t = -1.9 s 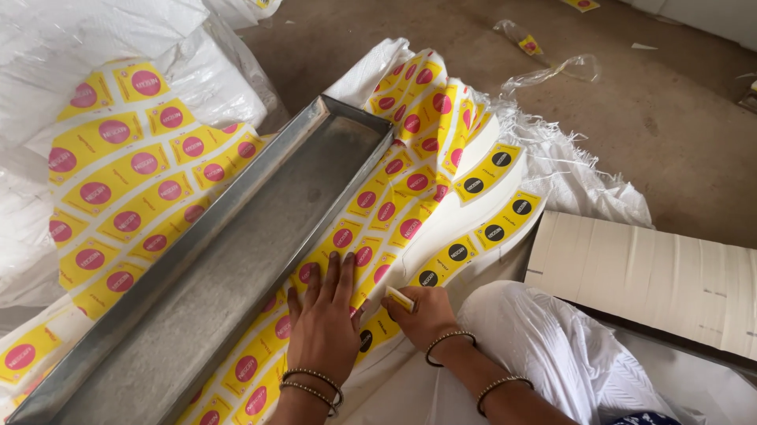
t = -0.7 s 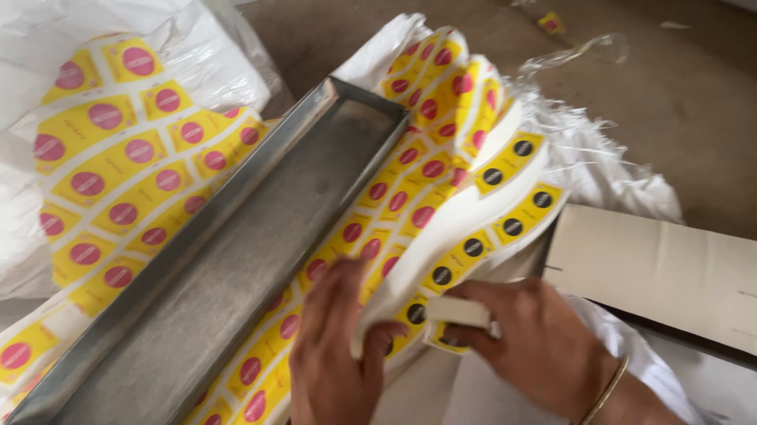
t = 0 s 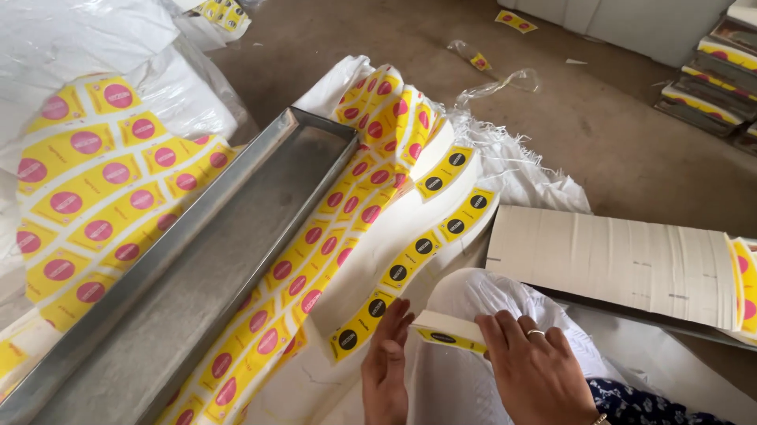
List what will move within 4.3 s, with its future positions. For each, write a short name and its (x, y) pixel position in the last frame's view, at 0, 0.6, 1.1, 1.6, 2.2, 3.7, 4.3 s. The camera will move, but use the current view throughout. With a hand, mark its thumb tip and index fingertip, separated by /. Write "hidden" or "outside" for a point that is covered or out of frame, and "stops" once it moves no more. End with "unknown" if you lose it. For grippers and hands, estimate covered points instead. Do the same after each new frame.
stack of yellow paper cup blanks with black logos: (453, 334) (452, 339) outside outside outside (733, 291) (725, 294)
bunch of loose yellow cup blanks with pink logos: (745, 287) (745, 287) (745, 287) (735, 283) (734, 305) hidden hidden
left hand: (405, 342)/(409, 309) (436, 342)/(433, 318) (645, 281)/(653, 258) outside outside/(747, 317) outside/(742, 252) (749, 305)/(727, 236)
right hand: (490, 357)/(483, 321) (486, 361)/(481, 321) outside outside outside (731, 285)/(723, 258) (735, 293)/(724, 253)

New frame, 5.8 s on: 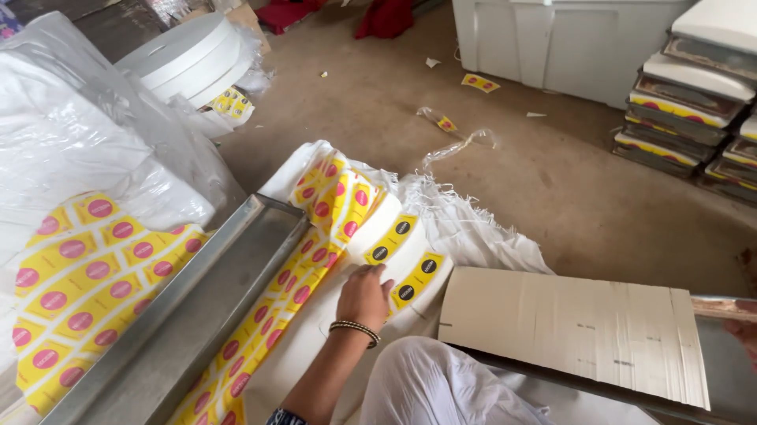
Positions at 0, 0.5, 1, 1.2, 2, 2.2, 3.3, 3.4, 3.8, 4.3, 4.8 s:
stack of yellow paper cup blanks with black logos: (416, 281) (416, 281) (416, 281) (416, 281) (413, 275) (413, 272) (417, 267) (416, 265) (421, 266) (409, 285) (409, 285)
large yellow printed sheet with pink logos: (307, 260) (303, 249) (321, 271) stops
left hand: (390, 282)/(383, 267) (362, 217)/(364, 216) (420, 287)/(407, 267) (415, 281)/(405, 260) (392, 254)/(392, 227) (395, 251)/(390, 229) (397, 248)/(388, 226) (398, 247)/(390, 226) (399, 243)/(392, 223) (341, 420)/(329, 381) (316, 420)/(309, 385)

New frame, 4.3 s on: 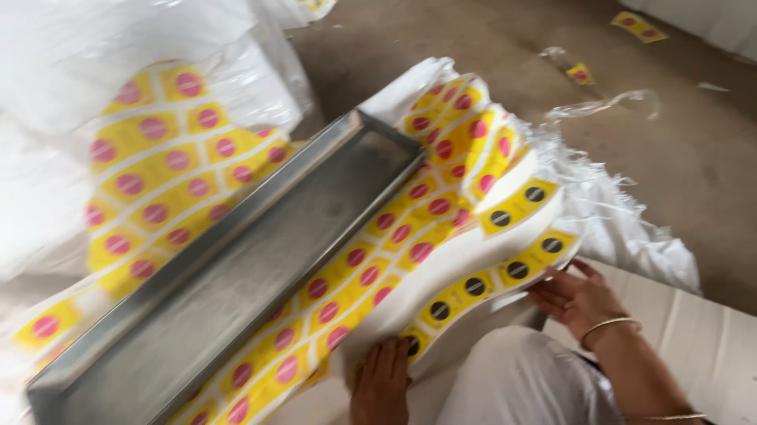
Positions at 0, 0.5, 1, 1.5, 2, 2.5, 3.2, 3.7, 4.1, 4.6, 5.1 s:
stack of yellow paper cup blanks with black logos: (533, 259) (533, 259) (533, 259) (533, 259) (533, 259) (531, 272) (525, 260) (515, 262) (513, 254) (517, 253) (588, 239)
left hand: (411, 385)/(406, 342) (389, 382)/(388, 343) (416, 370)/(407, 342) (413, 373)/(404, 341) (464, 341)/(483, 296) (509, 284)/(508, 257) (520, 228)/(528, 196) (457, 305)/(457, 284) (448, 340)/(440, 304) (440, 337)/(436, 310) (419, 334)/(415, 304)
right hand: (552, 272)/(567, 259) (610, 293)/(630, 267) (560, 357)/(564, 322) (532, 344)/(529, 318) (595, 330)/(584, 312) (611, 334)/(600, 318) (536, 242)/(537, 253) (503, 277)/(502, 276) (488, 283)/(489, 267) (465, 294)/(475, 278) (518, 278)/(526, 243)

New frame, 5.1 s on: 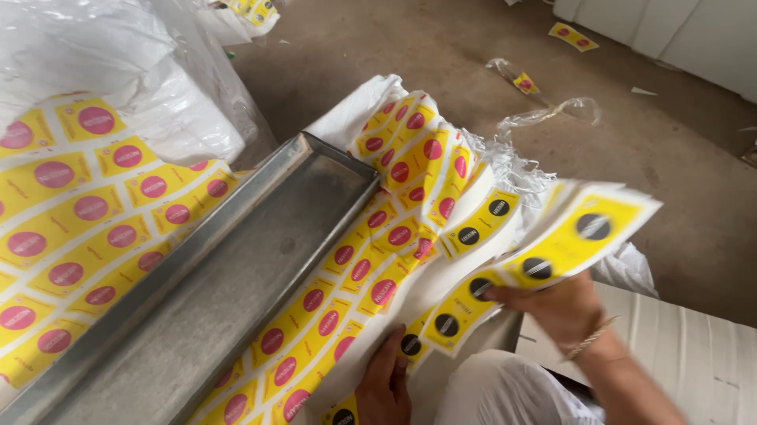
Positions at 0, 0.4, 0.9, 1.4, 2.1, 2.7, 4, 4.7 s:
stack of yellow paper cup blanks with black logos: (558, 251) (738, 403) outside outside outside outside outside outside
left hand: (399, 359)/(393, 327) (517, 408)/(514, 379) outside outside outside outside outside outside/(455, 420)
right hand: (494, 295)/(499, 259) outside/(604, 399) outside outside outside outside outside outside

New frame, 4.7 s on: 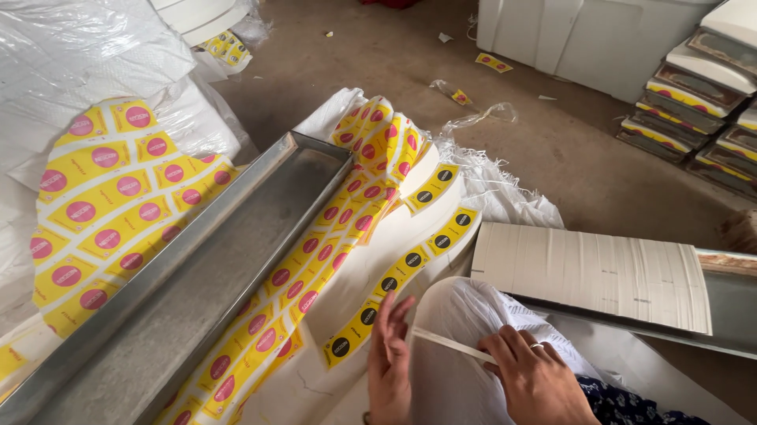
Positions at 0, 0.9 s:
stack of yellow paper cup blanks with black logos: (453, 345) (733, 287)
left hand: (402, 338)/(402, 300) (667, 277)/(660, 237)
right hand: (492, 364)/(486, 344) (748, 282)/outside

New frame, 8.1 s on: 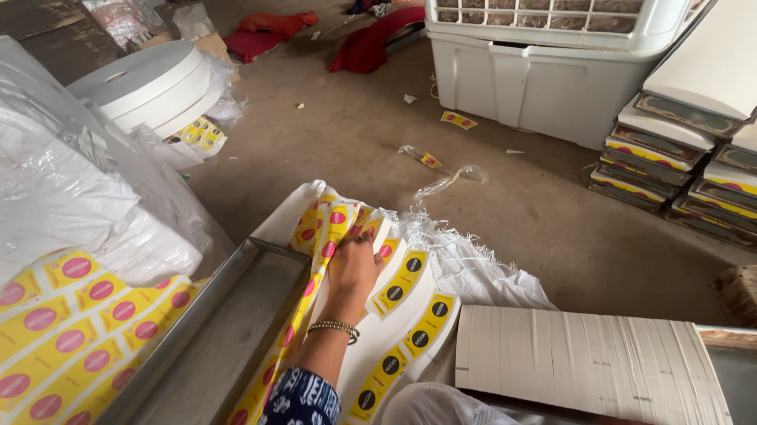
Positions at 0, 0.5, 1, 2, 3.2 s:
stack of yellow paper cup blanks with pink logos: (384, 254) (371, 238) (370, 251) (373, 253) (378, 249)
left hand: (377, 257)/(368, 242) (364, 240)/(360, 243) (351, 253)/(356, 225) (359, 249)/(366, 229) (360, 248)/(364, 234)

